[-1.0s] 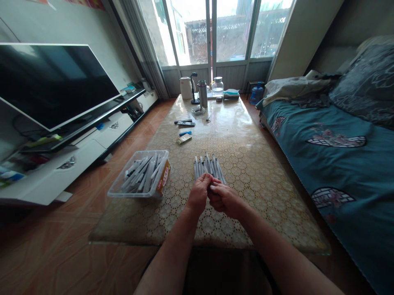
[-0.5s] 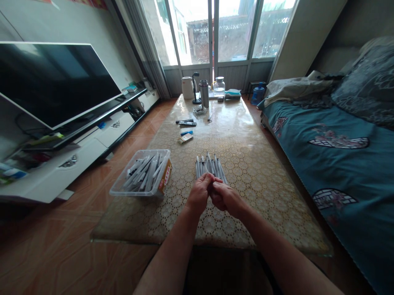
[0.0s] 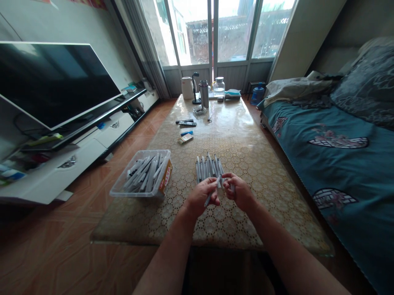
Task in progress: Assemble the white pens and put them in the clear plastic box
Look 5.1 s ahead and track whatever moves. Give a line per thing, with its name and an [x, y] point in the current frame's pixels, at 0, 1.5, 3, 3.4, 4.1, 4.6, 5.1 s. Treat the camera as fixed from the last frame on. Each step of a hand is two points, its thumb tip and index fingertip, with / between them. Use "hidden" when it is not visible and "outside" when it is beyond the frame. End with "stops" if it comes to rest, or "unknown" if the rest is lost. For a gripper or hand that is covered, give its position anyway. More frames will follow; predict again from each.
white pen: [211, 193] [206, 177] [205, 178] [198, 176] [211, 181] [215, 195] [209, 190]
left hand: [218, 182]/[219, 182] [213, 175]/[212, 178] [212, 175]/[210, 178] [203, 172]/[200, 174] [214, 179]/[212, 178] [216, 187]/[219, 185] [210, 185]/[212, 185]
right hand: [226, 180]/[224, 179] [220, 180]/[223, 188] [220, 179]/[218, 185] [216, 186]/[219, 190] [221, 191]/[223, 195] [221, 180]/[220, 187] [226, 179]/[220, 180]

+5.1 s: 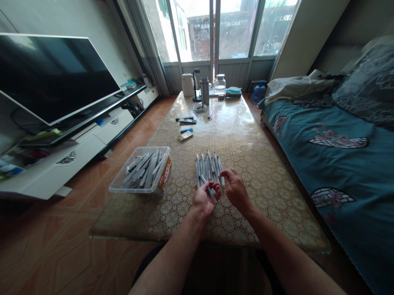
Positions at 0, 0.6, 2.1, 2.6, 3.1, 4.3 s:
white pen: [208, 187] [198, 189] [140, 167] hidden hidden hidden
white pen: [221, 165] [221, 165] [225, 174] [221, 172] [219, 183] [214, 180]
left hand: [209, 183]/[211, 182] [200, 184]/[201, 182] [145, 166]/[151, 159] unknown
right hand: [226, 177]/[220, 178] [229, 181]/[226, 181] [231, 187]/[230, 186] [224, 188]/[222, 185] [219, 191]/[219, 188] [215, 179]/[211, 180]

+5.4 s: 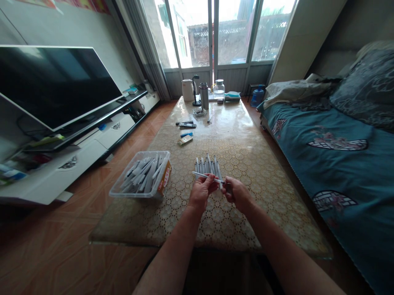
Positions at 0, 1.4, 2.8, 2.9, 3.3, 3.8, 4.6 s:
white pen: [208, 177] [204, 177] [205, 178] [205, 178] [202, 176] [187, 177] [214, 191]
left hand: [214, 175]/[213, 177] [211, 174]/[210, 176] [211, 175]/[209, 177] [212, 175]/[210, 177] [205, 171]/[202, 173] [189, 175]/[187, 172] [216, 182]/[218, 181]
right hand: [224, 177]/[224, 185] [218, 180]/[222, 184] [219, 179]/[220, 181] [220, 177]/[219, 185] [223, 183]/[222, 181] [221, 193]/[226, 199] [227, 178]/[225, 176]

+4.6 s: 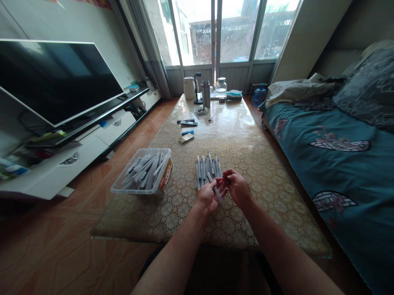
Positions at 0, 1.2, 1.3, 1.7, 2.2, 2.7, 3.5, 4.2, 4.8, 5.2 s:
white pen: [215, 189] [179, 174] [156, 161] [141, 159] hidden hidden hidden hidden hidden hidden
white pen: [220, 168] [220, 168] [220, 168] [225, 171] [222, 174] [216, 185] [210, 187] [209, 188] [206, 179] [206, 178]
left hand: [217, 180]/[219, 179] [186, 174]/[186, 172] [166, 166]/[166, 162] [146, 162]/[144, 155] [190, 170]/[188, 163] [212, 175]/[214, 180] [206, 170]/[208, 175] [215, 182]/[218, 180] [210, 176]/[211, 178] [209, 175]/[210, 178]
right hand: [228, 177]/[227, 174] [226, 182]/[224, 178] [228, 180]/[227, 179] [229, 180]/[228, 180] [227, 185]/[223, 182] [213, 186]/[214, 189] [214, 189]/[211, 190] [222, 175]/[225, 186] [221, 176]/[223, 188] [220, 176]/[221, 184]

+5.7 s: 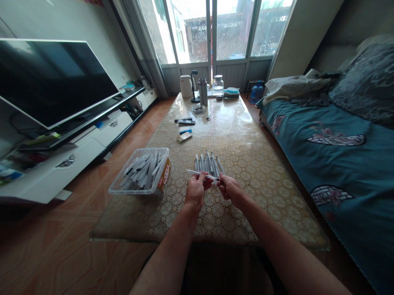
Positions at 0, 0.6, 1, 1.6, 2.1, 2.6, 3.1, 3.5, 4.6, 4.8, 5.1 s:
white pen: [203, 175] [202, 175] [202, 176] [201, 177] [199, 176] [182, 177] [205, 179] [215, 191] [212, 185] [209, 187] [174, 163]
left hand: [205, 171]/[206, 174] [205, 171]/[206, 175] [205, 173]/[206, 175] [204, 175]/[205, 176] [200, 171]/[200, 173] [185, 173]/[184, 172] [206, 174]/[208, 174] [216, 182]/[217, 180] [212, 178]/[215, 176] [210, 178]/[210, 176] [184, 168]/[184, 166]
right hand: [218, 174]/[219, 182] [215, 178]/[219, 184] [216, 178]/[218, 184] [216, 176]/[216, 182] [217, 184]/[215, 184] [227, 186]/[232, 187] [217, 184]/[216, 184] [220, 178]/[218, 178] [226, 169]/[220, 168] [228, 176]/[222, 173] [227, 178]/[225, 178]

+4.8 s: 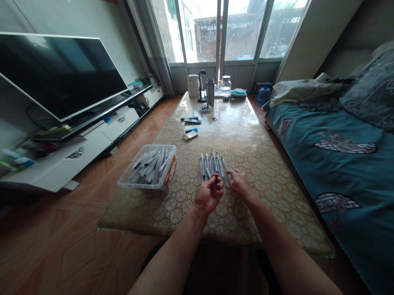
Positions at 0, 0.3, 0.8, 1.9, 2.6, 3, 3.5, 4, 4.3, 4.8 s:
white pen: [215, 186] [182, 160] [156, 155] hidden hidden hidden hidden hidden hidden hidden
white pen: [226, 169] [226, 169] [225, 170] [223, 186] [219, 182] [217, 181] [220, 174] [215, 174] stops
left hand: [216, 177]/[216, 176] [191, 166]/[191, 164] [164, 156]/[163, 154] [219, 171]/[220, 173] [216, 172]/[216, 177] [214, 169]/[217, 174] [222, 179]/[222, 174] [216, 172]/[215, 174] stops
right hand: [233, 177]/[227, 173] [232, 179]/[230, 179] [230, 180]/[229, 178] [223, 190]/[218, 188] [214, 183]/[216, 187] [222, 180]/[219, 185] [230, 174]/[233, 178] [226, 176]/[228, 187] [224, 178]/[226, 186] [224, 178]/[226, 189]

